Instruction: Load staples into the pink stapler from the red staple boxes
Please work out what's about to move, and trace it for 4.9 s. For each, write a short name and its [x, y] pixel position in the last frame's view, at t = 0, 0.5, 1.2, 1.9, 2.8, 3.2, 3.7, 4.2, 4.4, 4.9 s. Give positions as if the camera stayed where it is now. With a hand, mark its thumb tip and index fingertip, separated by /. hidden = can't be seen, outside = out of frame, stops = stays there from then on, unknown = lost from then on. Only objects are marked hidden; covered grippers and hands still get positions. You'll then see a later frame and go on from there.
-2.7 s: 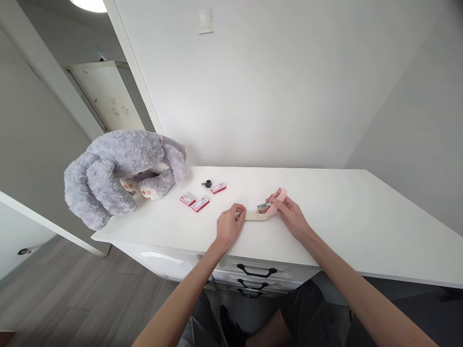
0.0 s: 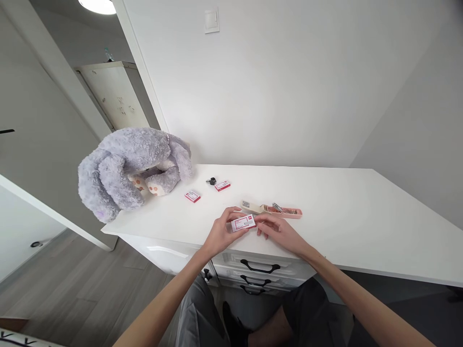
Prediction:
red and white staple box: [243, 223] [245, 223] [252, 214] [253, 217] [221, 202] [213, 204] stops
strip of metal staples: hidden hidden hidden [240, 228] [240, 228] [240, 228] [254, 221] [282, 202] [276, 202] [270, 203]
left hand: [248, 230]/[243, 212] [251, 230]/[247, 215] [239, 219]/[242, 211] [242, 218]/[243, 215] [212, 202]/[216, 207] [214, 205]/[207, 199] [237, 220]/[243, 203] [236, 221]/[247, 209] stops
right hand: [259, 225]/[252, 222] [256, 224]/[252, 223] [263, 219]/[262, 218] [264, 218]/[266, 209] [257, 228]/[255, 222] [246, 232]/[246, 227] [254, 221]/[254, 221] [285, 202]/[281, 202] [279, 203]/[275, 204] [275, 203]/[272, 204]

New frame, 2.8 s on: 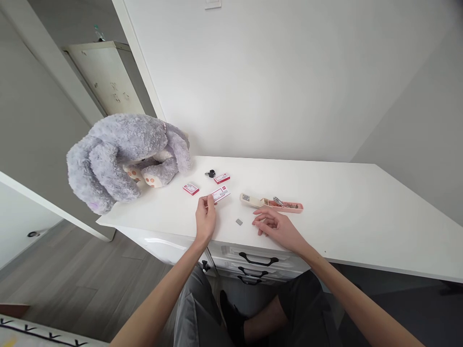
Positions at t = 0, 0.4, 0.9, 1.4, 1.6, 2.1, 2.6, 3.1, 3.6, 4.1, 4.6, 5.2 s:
pink stapler: [271, 203] [271, 203] [271, 203] [269, 203] [268, 203] [266, 204] [266, 203] [270, 202] [260, 200] [254, 201] [263, 200] [271, 201]
red and white staple box: [220, 195] [211, 197] [211, 197] [211, 197] [211, 197] [211, 197] [211, 197] [211, 197] [211, 197] [211, 197] [217, 197] [227, 198]
strip of metal staples: [239, 222] [239, 222] [254, 215] [283, 196] [277, 196] [270, 197] [270, 197] hidden hidden hidden hidden hidden
left hand: [211, 195]/[214, 200] [212, 198]/[205, 192] [236, 213]/[243, 197] [235, 214]/[246, 202] [235, 215]/[246, 205] [235, 216]/[246, 205] [236, 217]/[246, 205] [236, 216]/[246, 205] [236, 217]/[247, 206] [236, 217]/[246, 206] [225, 210]/[225, 196] [229, 211]/[234, 198]
right hand: [257, 222]/[254, 216] [245, 226]/[245, 220] [253, 215]/[254, 215] [286, 196]/[281, 196] [280, 197]/[275, 198] [276, 196]/[272, 198] [272, 200]/[271, 200] [289, 202]/[289, 195] [259, 195]/[260, 191] [248, 199]/[250, 198] [266, 204]/[267, 202] [281, 199]/[277, 199]

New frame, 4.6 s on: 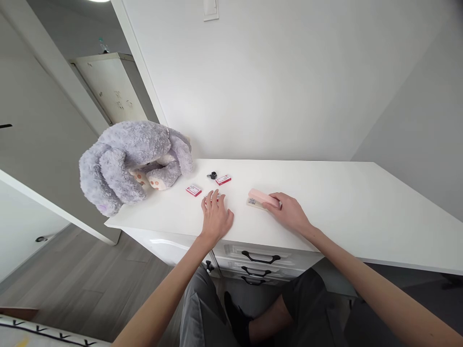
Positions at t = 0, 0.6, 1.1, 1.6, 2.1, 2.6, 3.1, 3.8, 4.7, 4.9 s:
red and white staple box: [219, 197] [229, 197] [262, 205] [273, 205] stops
red and white staple box: [223, 179] [223, 179] [223, 179] [227, 177] [237, 189] [246, 200] [263, 202] [268, 201] [272, 203] [272, 203]
red and white staple box: [194, 190] [194, 190] [194, 190] [194, 190] [194, 190] [194, 190] [194, 190] [194, 190] [205, 189] [211, 193]
left hand: [227, 210]/[226, 197] [231, 211]/[235, 198] [249, 219]/[264, 214] [227, 192]/[223, 179] [232, 199]/[236, 189] [247, 206]/[241, 190] [260, 218]/[255, 186] [261, 218]/[254, 191] [211, 196]/[209, 189] [214, 197]/[215, 192]
right hand: [266, 203]/[267, 201] [280, 198]/[277, 198] [274, 203]/[273, 201] [280, 196]/[277, 202] [280, 196]/[277, 202] [280, 196]/[277, 203] [280, 196]/[277, 202] [279, 197]/[276, 204] stops

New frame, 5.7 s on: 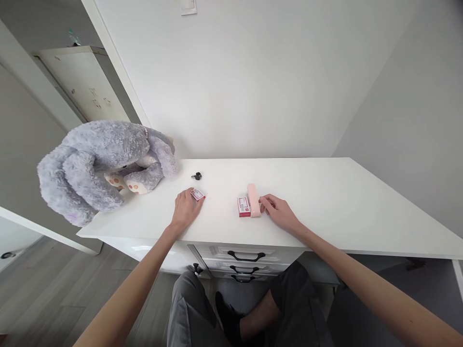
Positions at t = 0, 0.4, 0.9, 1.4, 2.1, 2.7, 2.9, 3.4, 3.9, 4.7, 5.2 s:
pink stapler: [254, 200] [254, 200] [254, 200] [254, 200] [254, 200] [254, 200] [254, 200] [254, 200] [253, 197] [275, 192] [316, 187]
red and white staple box: [198, 195] [217, 195] [243, 201] [243, 201] [243, 201] [243, 201] [243, 201] [243, 201] [245, 201] hidden hidden
black-headed key: [198, 175] [198, 175] [198, 175] [198, 175] [211, 177] [241, 191] [306, 185] stops
left hand: [202, 199]/[195, 189] [219, 204]/[212, 188] [245, 212]/[239, 188] [212, 187]/[205, 178] [212, 186]/[211, 176] [227, 204]/[241, 188] [228, 205]/[237, 183] [223, 202]/[229, 186] [212, 203]/[216, 193] stops
right hand: [262, 198]/[260, 207] [261, 197]/[260, 207] [262, 197]/[259, 204] [263, 196]/[261, 206] [262, 195]/[261, 205] [262, 195]/[261, 206] [262, 195]/[262, 207] [265, 191]/[261, 196] [227, 217]/[223, 206] [253, 208]/[247, 198] [287, 204]/[281, 192]

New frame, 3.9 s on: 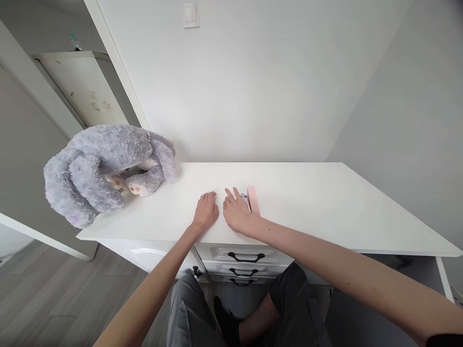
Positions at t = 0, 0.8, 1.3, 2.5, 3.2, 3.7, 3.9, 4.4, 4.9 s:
pink stapler: [253, 200] [274, 195] [312, 190] [320, 193] stops
red and white staple box: [245, 203] hidden hidden [312, 197] stops
right hand: [228, 218]/[224, 209] [253, 211]/[247, 201] [285, 206]/[280, 195] [270, 215]/[266, 203] stops

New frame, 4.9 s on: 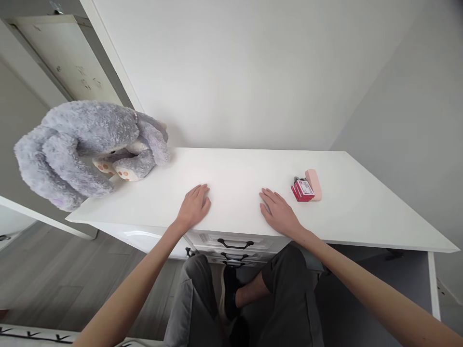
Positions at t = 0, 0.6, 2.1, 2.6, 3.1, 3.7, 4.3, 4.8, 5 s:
pink stapler: [314, 184] [314, 184] hidden [249, 186] stops
red and white staple box: [302, 199] [302, 199] hidden [245, 206] [244, 206] [244, 206] [245, 205] [227, 201] [215, 196]
red and white staple box: [302, 196] [302, 196] hidden [245, 203] [244, 203] [244, 203] [244, 201] [227, 199] [215, 193]
red and white staple box: [305, 188] [305, 188] hidden [245, 194] [244, 195] [244, 195] [243, 193] [226, 194] [214, 188]
black-headed key: [297, 178] [297, 178] hidden [234, 180] stops
white cabinet door: [137, 240] [137, 240] hidden hidden [99, 244] stops

